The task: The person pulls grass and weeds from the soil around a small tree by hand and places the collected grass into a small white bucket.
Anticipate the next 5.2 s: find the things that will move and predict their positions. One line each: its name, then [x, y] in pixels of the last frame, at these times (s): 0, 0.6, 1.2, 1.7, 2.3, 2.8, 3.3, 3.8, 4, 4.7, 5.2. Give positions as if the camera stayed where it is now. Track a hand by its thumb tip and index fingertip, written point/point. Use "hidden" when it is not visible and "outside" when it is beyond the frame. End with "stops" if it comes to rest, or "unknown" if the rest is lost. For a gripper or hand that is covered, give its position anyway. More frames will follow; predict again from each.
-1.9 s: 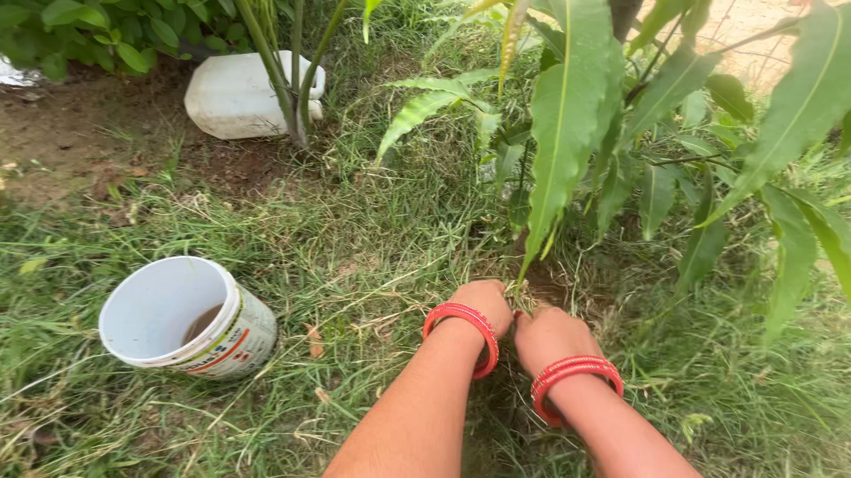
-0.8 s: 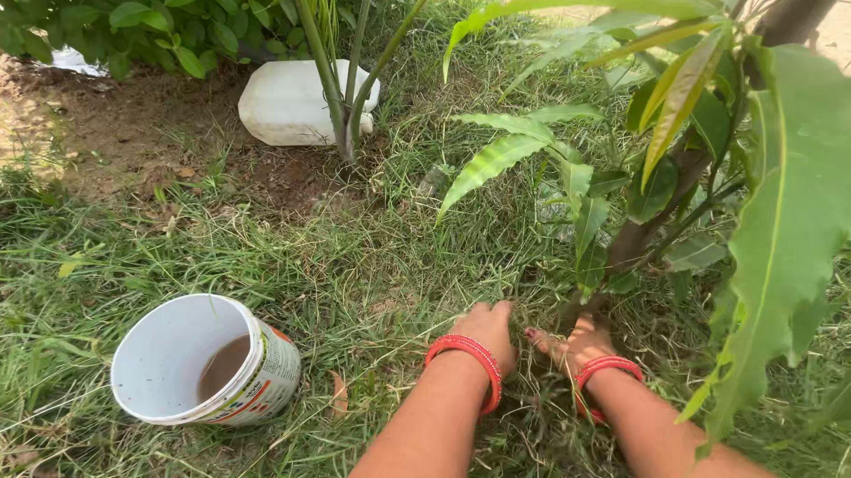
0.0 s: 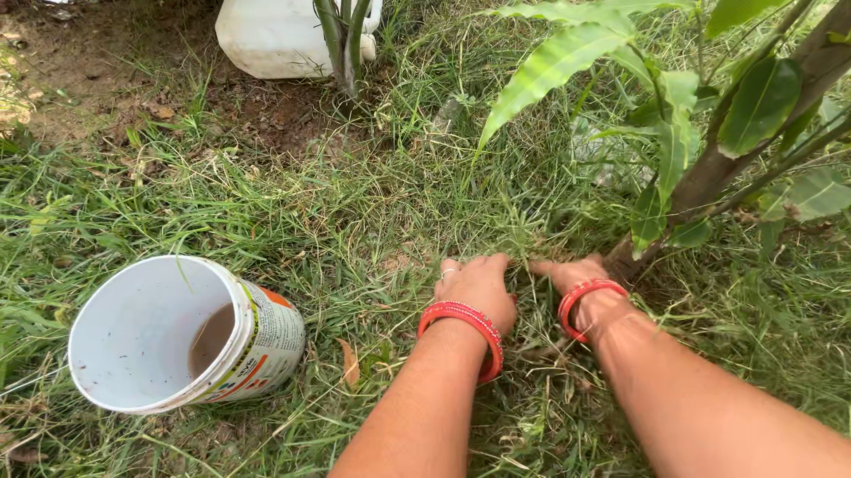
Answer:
bunch of grass and weeds with a dry brown leaf: [532, 372] [532, 372] [532, 372] [553, 328] [382, 430] [408, 359] [499, 336] [493, 321] stops
left hand: [502, 302]/[504, 267] [510, 294]/[503, 256] [512, 293]/[507, 254] [533, 297]/[531, 246] [404, 408]/[481, 356] [340, 249]/[359, 232] [464, 326]/[466, 241] [441, 323]/[447, 280] [456, 312]/[459, 264] [467, 317]/[467, 270] [469, 314]/[472, 263]
right hand: [536, 265]/[588, 269] [537, 280]/[575, 251] [559, 258]/[571, 278] [567, 317]/[564, 311] [418, 368]/[434, 357] [524, 375]/[549, 299] [499, 363]/[519, 347] [549, 272]/[589, 273] [522, 258]/[556, 283] [547, 256]/[568, 272] [572, 253]/[578, 284]

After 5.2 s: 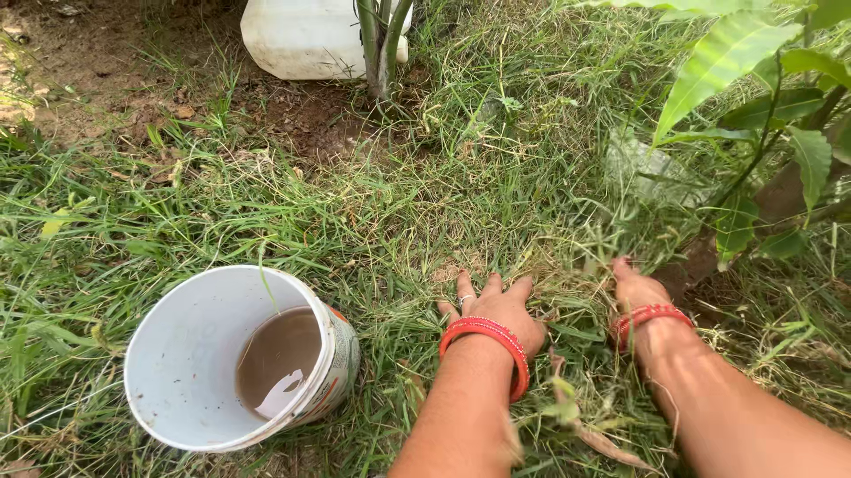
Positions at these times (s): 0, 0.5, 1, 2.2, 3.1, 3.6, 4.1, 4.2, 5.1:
bunch of grass and weeds with a dry brown leaf: [569, 332] [566, 330] [558, 352] [562, 355] [516, 353] [516, 353] [516, 353] [516, 353] [557, 354]
left hand: [534, 332]/[529, 276] [536, 348]/[517, 286] [560, 345]/[539, 327] [551, 431]/[574, 331] [499, 322]/[473, 240] [500, 323]/[480, 239] [496, 327]/[479, 249] [496, 326]/[481, 249] [524, 402]/[576, 346]
right hand: [623, 265]/[625, 298] [571, 319]/[577, 317] [545, 395]/[552, 378] [564, 352]/[586, 326] [528, 246]/[540, 267] [542, 245]/[555, 238] [556, 282]/[561, 266] [568, 297]/[569, 261] [561, 364]/[565, 376]

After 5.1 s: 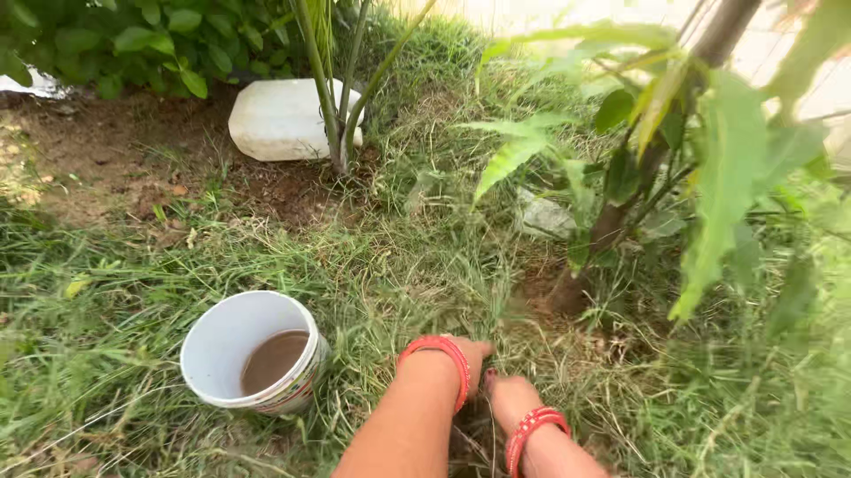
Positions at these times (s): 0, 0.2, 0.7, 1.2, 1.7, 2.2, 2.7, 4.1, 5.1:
bunch of grass and weeds with a dry brown leaf: [481, 358] [499, 359] [549, 408] [477, 365] [435, 277] [393, 228] [421, 213] [91, 267] outside
left hand: [453, 391]/[491, 349] [464, 402]/[490, 364] [567, 464]/[533, 345] [450, 400]/[460, 351] [416, 253]/[394, 252] [399, 222]/[353, 238] [424, 229]/[427, 221] outside outside/[43, 418]
right hand: [496, 377]/[502, 388] [505, 370]/[524, 371] outside/[567, 378] [501, 379]/[485, 358] [451, 369]/[457, 301] [416, 229]/[421, 227] [439, 292]/[452, 190] [20, 368]/[95, 331] [229, 406]/[156, 371]

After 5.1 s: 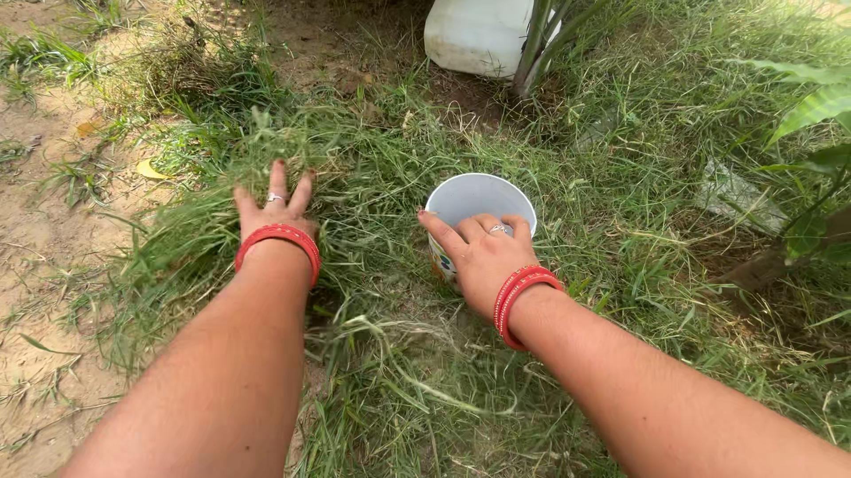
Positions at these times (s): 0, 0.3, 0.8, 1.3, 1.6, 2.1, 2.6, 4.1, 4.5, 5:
left hand: [291, 262]/[311, 230] [333, 263]/[354, 224] [413, 157]/[414, 138] [637, 212]/[640, 195] [698, 276]/[699, 257] [750, 264]/[720, 267] [660, 311]/[661, 255] [744, 326]/[737, 299] [750, 346]/[747, 319] [768, 337]/[763, 315]
right hand: [468, 262]/[424, 213] [470, 289]/[444, 216] [552, 282]/[519, 211] [710, 272]/[668, 222] [764, 319]/[740, 283] [698, 291]/[697, 274] [650, 267]/[660, 252] [733, 277]/[729, 278] [737, 283]/[735, 291] [771, 330]/[776, 333]

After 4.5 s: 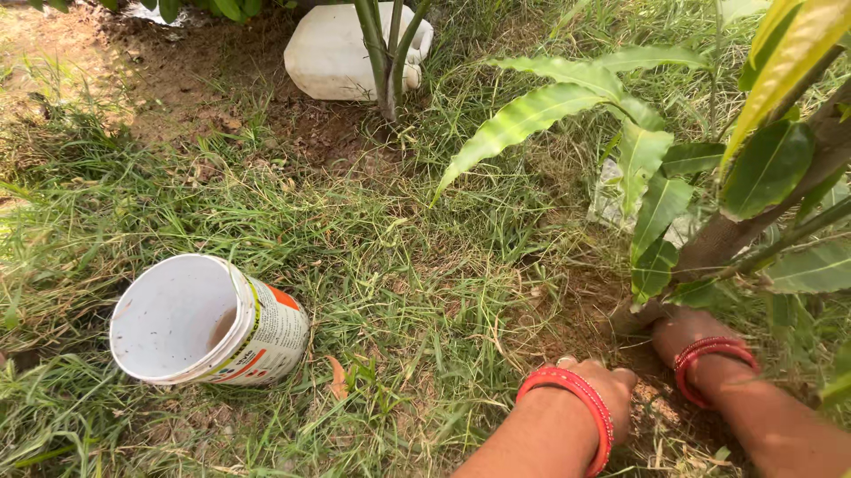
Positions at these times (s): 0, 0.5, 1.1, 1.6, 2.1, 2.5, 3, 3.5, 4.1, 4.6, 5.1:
small bunch of green and dry grass: hidden [676, 414] [675, 413] [633, 388] [773, 444] [818, 473] [705, 443] [705, 443] [733, 406] outside [652, 389]
left hand: [601, 445]/[615, 396] [643, 424]/[651, 384] [613, 383]/[606, 378] [606, 381]/[605, 372] outside/[728, 398] outside/[761, 457] [616, 398]/[595, 388] [634, 403]/[618, 384] [655, 412]/[643, 384] outside/[742, 406] [619, 370]/[628, 368]
right hand: [665, 323]/[669, 331] [700, 389]/[711, 391] [672, 391]/[678, 370] [646, 383]/[644, 367] [732, 428]/[723, 424] [768, 445]/[800, 447] [690, 420]/[751, 318] [652, 355]/[686, 291] [737, 392]/[747, 385] [823, 460]/[826, 464] outside/[718, 450]

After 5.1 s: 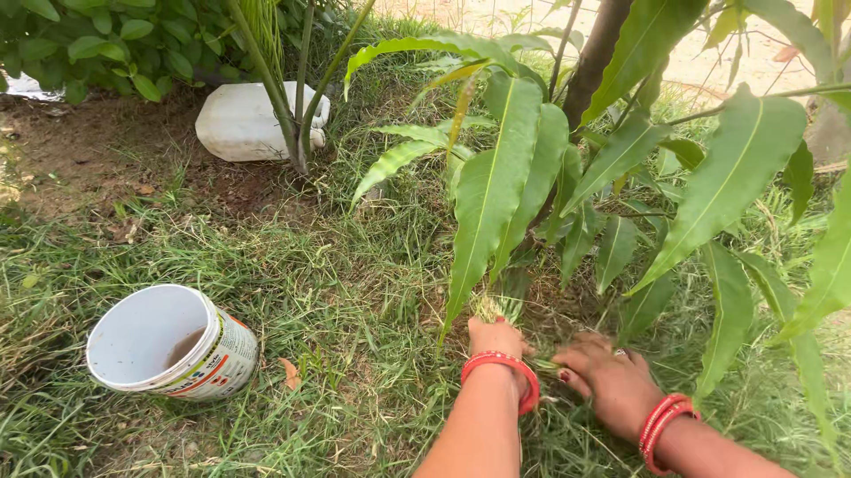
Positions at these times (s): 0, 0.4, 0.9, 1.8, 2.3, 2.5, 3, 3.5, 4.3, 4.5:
small bunch of green and dry grass: [497, 313] [514, 311] [409, 292] [400, 308] [415, 325] [415, 325] [415, 325] [415, 325] [403, 351] [396, 339]
left hand: [494, 324]/[501, 322] [517, 316]/[521, 316] [404, 282]/[399, 277] [406, 359]/[422, 315] [392, 334]/[411, 293] [387, 332]/[409, 293] [393, 342]/[414, 294] [397, 344]/[415, 289] [381, 366]/[408, 354] [367, 359]/[384, 341]
right hand: [566, 376]/[555, 356] [555, 380]/[552, 358] [422, 384]/[424, 366] [436, 373]/[459, 369] [463, 317]/[494, 275] [456, 304]/[483, 250] [466, 278]/[477, 260] [473, 269]/[476, 266] [414, 381]/[432, 377] [418, 370]/[446, 338]

